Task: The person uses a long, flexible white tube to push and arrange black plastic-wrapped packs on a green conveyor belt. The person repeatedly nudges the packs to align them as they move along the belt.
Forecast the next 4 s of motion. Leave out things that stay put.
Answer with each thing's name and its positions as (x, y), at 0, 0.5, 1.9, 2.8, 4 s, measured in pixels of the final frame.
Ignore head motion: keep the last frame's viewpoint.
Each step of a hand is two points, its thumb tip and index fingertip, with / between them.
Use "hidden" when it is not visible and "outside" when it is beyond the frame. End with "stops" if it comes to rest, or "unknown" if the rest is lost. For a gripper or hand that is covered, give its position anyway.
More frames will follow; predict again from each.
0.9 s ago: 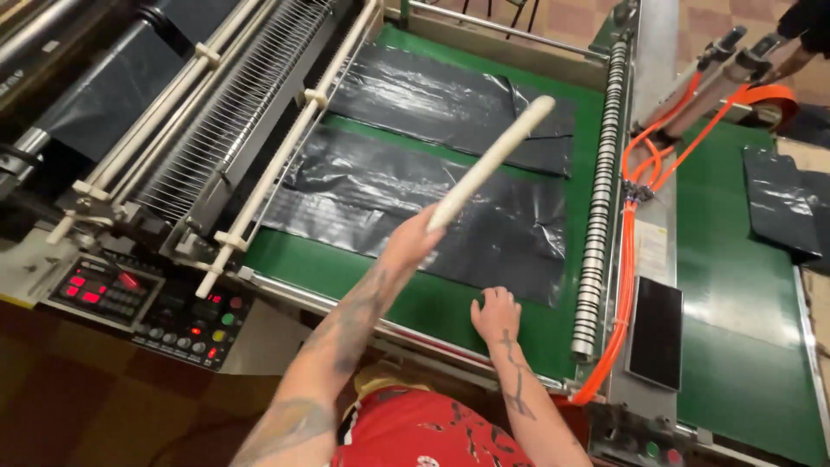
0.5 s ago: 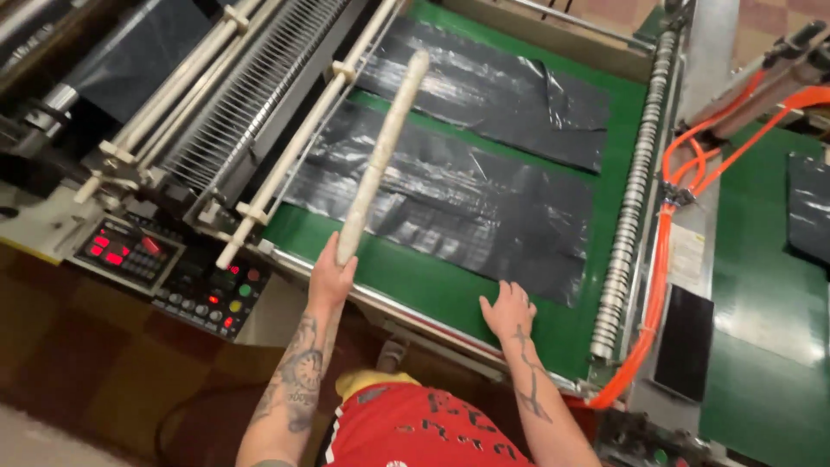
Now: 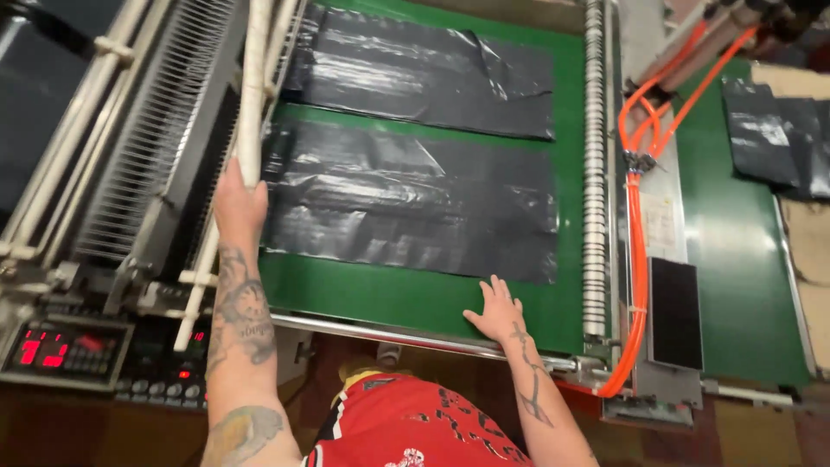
long white tube: (250, 130) (483, 155) (317, 157) (341, 185) (475, 185)
black plastic pack: (409, 201) (391, 202) (399, 198) (396, 189) (396, 186)
left hand: (264, 184)/(237, 157) (477, 177)/(470, 166) (331, 171)/(312, 147) (327, 252)/(314, 220) (479, 174)/(486, 164)

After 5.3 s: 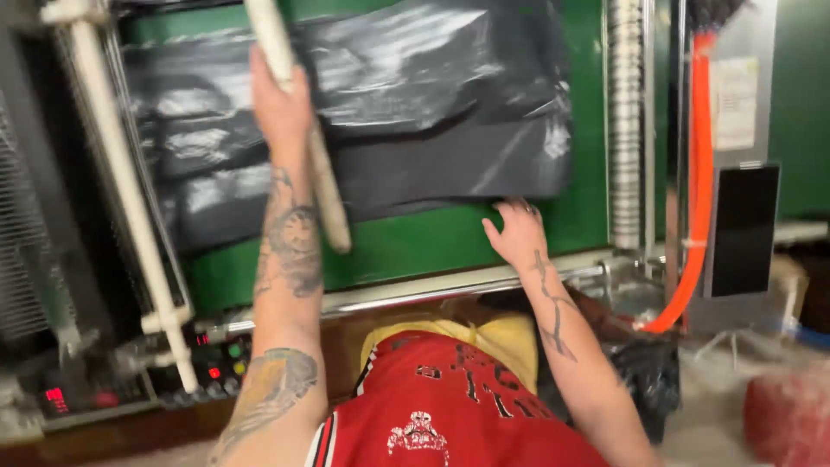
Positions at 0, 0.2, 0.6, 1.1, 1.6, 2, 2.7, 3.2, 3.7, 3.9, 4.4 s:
long white tube: (285, 78) (400, 62) (403, 101) (313, 192) (220, 89) (466, 44) (315, 129) (191, 107) (470, 83) (413, 104) (260, 229)
left hand: (297, 71)/(255, 46) (408, 63)/(380, 33) (412, 111)/(392, 65) (341, 268)/(307, 257) (252, 112)/(212, 95) (467, 46)/(462, 27) (349, 172)/(287, 160) (214, 90)/(178, 87) (475, 35)/(477, 46) (435, 122)/(412, 99) (312, 252)/(267, 252)
right hand: (487, 220)/(495, 208) (488, 218)/(494, 207) (489, 215)/(495, 202) (486, 215)/(504, 183) (490, 226)/(503, 201) (491, 233)/(503, 204) (480, 216)/(491, 194) (487, 223)/(498, 201) (492, 220)/(501, 209) (490, 218)/(499, 203) (488, 220)/(499, 190)

